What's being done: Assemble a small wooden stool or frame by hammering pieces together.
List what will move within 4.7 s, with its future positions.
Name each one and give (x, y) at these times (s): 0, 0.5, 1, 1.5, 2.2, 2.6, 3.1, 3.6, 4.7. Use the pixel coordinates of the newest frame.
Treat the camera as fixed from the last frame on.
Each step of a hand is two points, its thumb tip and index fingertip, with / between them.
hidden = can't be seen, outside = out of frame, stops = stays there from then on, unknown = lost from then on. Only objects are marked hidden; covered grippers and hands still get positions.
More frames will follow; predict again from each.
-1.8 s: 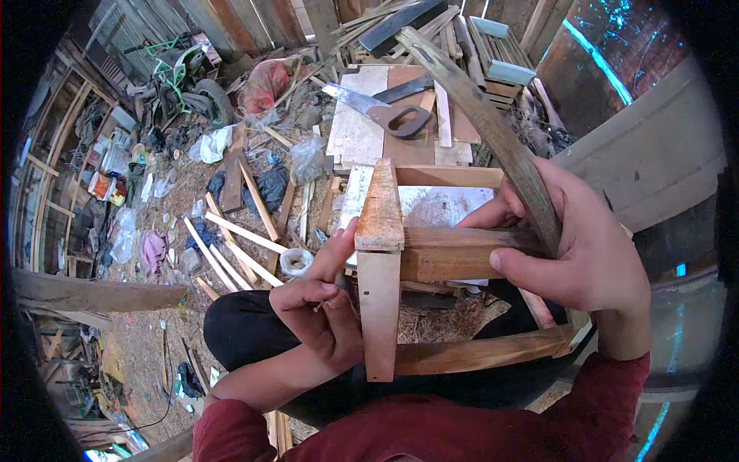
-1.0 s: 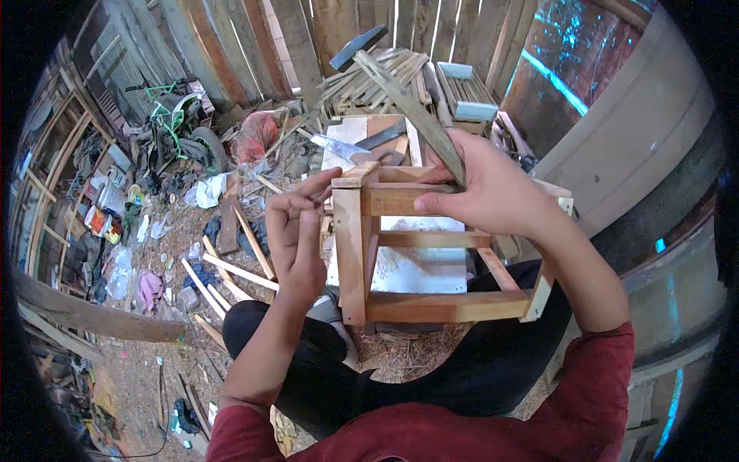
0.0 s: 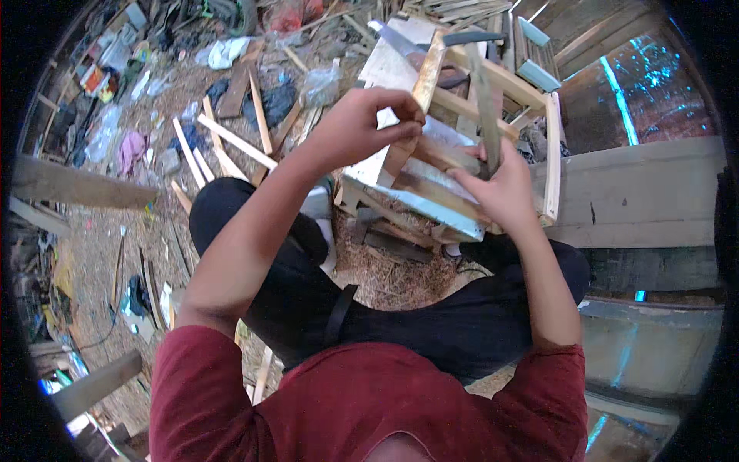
wooden-handled hammer: (484, 98) (488, 104) (482, 104) (479, 105) (477, 106) (495, 109) (474, 154) (489, 140) (475, 159)
left hand: (416, 132)/(414, 124) (410, 134)/(412, 126) (407, 134)/(410, 126) (407, 135)/(408, 127) (406, 134)/(407, 125) (408, 136)/(408, 112) (407, 138)/(393, 104) (403, 137)/(390, 108) (404, 139)/(389, 123)
right hand: (454, 175)/(476, 148) (454, 171)/(479, 148) (454, 171)/(478, 142) (454, 171)/(479, 143) (452, 171)/(478, 146) (476, 149)/(484, 135) (498, 209)/(492, 176) (508, 211)/(502, 164) (502, 217)/(496, 167)

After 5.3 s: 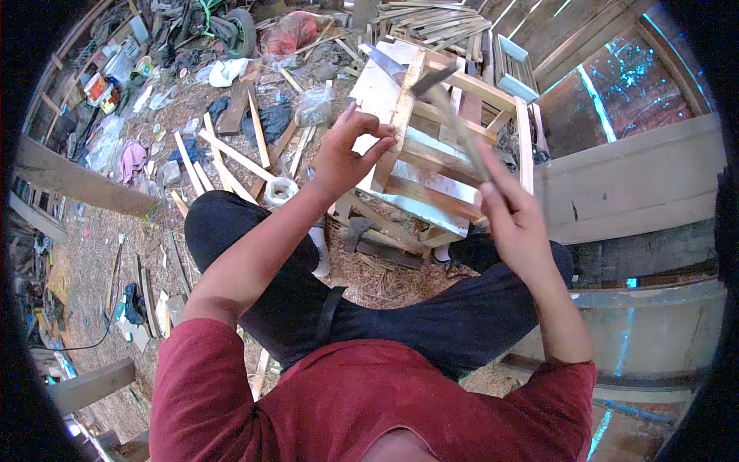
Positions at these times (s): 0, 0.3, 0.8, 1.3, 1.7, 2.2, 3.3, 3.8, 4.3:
wooden-handled hammer: (460, 129) (465, 124) (458, 129) (442, 148) (472, 122) (482, 123) (472, 147) (453, 156) (452, 144)
left hand: (389, 142)/(377, 130) (391, 142)/(378, 133) (391, 143)/(379, 134) (391, 145)/(378, 136) (390, 145)/(378, 136) (390, 145)/(380, 139) (388, 150)/(397, 129) (404, 166)/(409, 129) (401, 165)/(408, 125)
right hand: (477, 196)/(468, 152) (483, 191)/(477, 145) (483, 190)/(475, 145) (473, 198)/(462, 155) (484, 186)/(480, 140) (487, 191)/(483, 146) (488, 205)/(488, 163) (479, 212)/(472, 174) (476, 205)/(469, 161)

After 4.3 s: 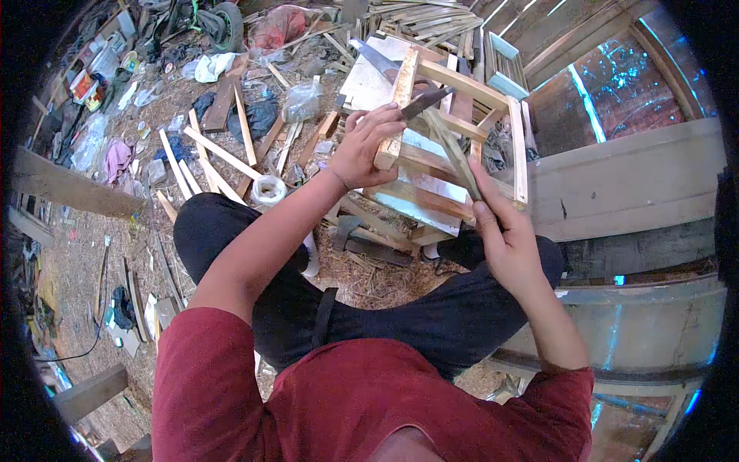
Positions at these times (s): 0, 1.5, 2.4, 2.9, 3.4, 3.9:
wooden-handled hammer: (450, 148) (462, 134) (430, 169) (481, 120) (431, 170) (504, 126)
right hand: (473, 210)/(466, 165) (479, 207)/(472, 161) (487, 203)/(486, 153) (491, 198)/(491, 149) (469, 218)/(455, 177) (492, 202)/(500, 153)

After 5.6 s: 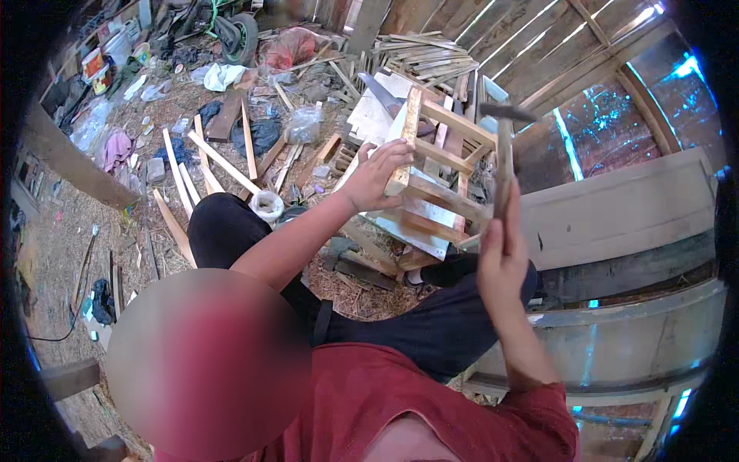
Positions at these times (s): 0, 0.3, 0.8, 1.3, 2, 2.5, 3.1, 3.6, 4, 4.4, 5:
wooden-handled hammer: (505, 165) (507, 165) (449, 185) (450, 191) (435, 195) (430, 202) (426, 133) (470, 122) (544, 130) (576, 143) (526, 131)
small wooden stool with white top: (445, 172) (444, 170) (445, 167) (447, 168) (447, 170) (446, 174) (449, 177) (447, 165) (454, 161) (477, 163) (425, 145)
left hand: (399, 196)/(410, 161) (401, 196)/(410, 162) (403, 196)/(410, 161) (403, 197)/(410, 162) (401, 199)/(410, 161) (401, 199)/(410, 157) (396, 192)/(383, 157) (411, 205)/(416, 154) (437, 200)/(469, 145) (455, 232)/(484, 163) (444, 217)/(469, 185)
right hand: (481, 227)/(489, 190) (482, 226)/(491, 189) (461, 235)/(458, 201) (469, 237)/(466, 203) (456, 242)/(454, 208) (448, 241)/(445, 210) (413, 173)/(433, 174) (445, 160)/(452, 158) (498, 167)/(517, 169) (548, 158)/(542, 159) (512, 146)/(490, 132)

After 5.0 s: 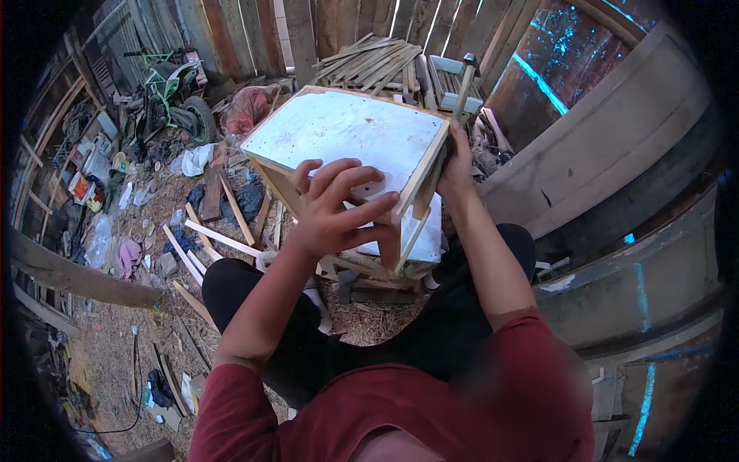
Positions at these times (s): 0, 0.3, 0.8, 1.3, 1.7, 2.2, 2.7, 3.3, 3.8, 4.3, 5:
wooden-handled hammer: (462, 98) (462, 98) (499, 129) (487, 105) (413, 96) (360, 90) (357, 102) (358, 101) (370, 65) (419, 88) (500, 120)
small wooden stool with white top: (352, 167) (357, 162) (373, 169) (393, 161) (397, 159) (400, 161) stops
left hand: (390, 233)/(394, 195) (392, 213)/(393, 173) (268, 133)/(289, 133) (304, 146)/(329, 140) (323, 127)/(345, 131) (336, 122)/(347, 125) (337, 125)/(348, 126) (337, 125)/(346, 127) (338, 127)/(346, 126) (335, 123)/(339, 124) (389, 168)/(375, 119)
right hand: (454, 120)/(427, 117) (453, 115)/(428, 116) (467, 137)/(469, 145) (465, 134)/(478, 133) (426, 123)/(429, 122) (389, 113)/(370, 89) (395, 110)/(375, 85) (395, 119)/(372, 97) (402, 101)/(387, 70) (442, 116)/(443, 94) (500, 150)/(498, 147)

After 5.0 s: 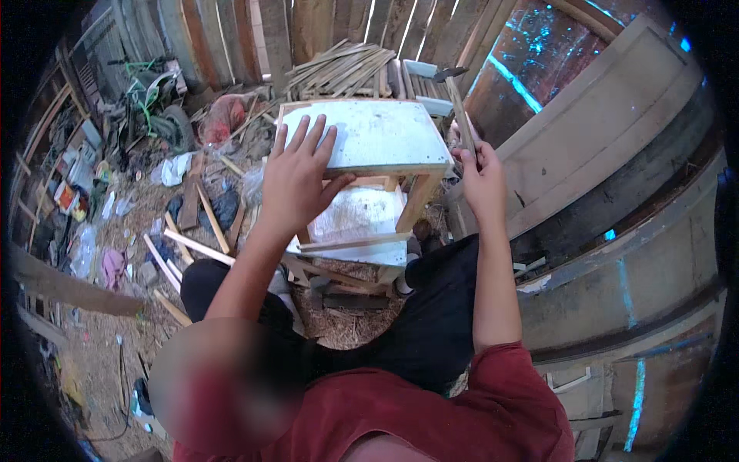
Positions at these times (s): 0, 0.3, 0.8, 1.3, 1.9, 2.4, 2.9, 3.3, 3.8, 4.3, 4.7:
wooden-handled hammer: (462, 119) (452, 110) (238, 213) (262, 209) (257, 174) (452, 111) (365, 131) (393, 119) (485, 84) (435, 121) (476, 127)
small wooden stool with white top: (364, 167) (359, 164) (359, 164) (359, 164) (359, 164) (353, 163) (350, 179) (350, 170) (368, 157) (359, 161) (359, 161)
thin wooden strip: hidden hidden hidden hidden hidden (406, 85) (372, 124) (383, 104) (455, 68) (374, 170) (371, 166)
left hand: (345, 172)/(330, 124) (312, 170)/(316, 132) (148, 235)/(154, 216) (241, 210)/(245, 202) (220, 161)/(230, 157) (397, 173)/(399, 136) (386, 157)/(369, 137) (382, 162)/(374, 133) (359, 122)/(347, 85) (286, 183)/(277, 166) (286, 191)/(276, 180)
right hand: (463, 150)/(461, 147) (455, 149)/(461, 139) (260, 243)/(265, 230) (270, 235)/(273, 220) (275, 215)/(281, 193) (440, 133)/(447, 140) (361, 156)/(373, 149) (388, 144)/(395, 140) (475, 122)/(476, 113) (444, 174)/(444, 157) (432, 167)/(452, 155)

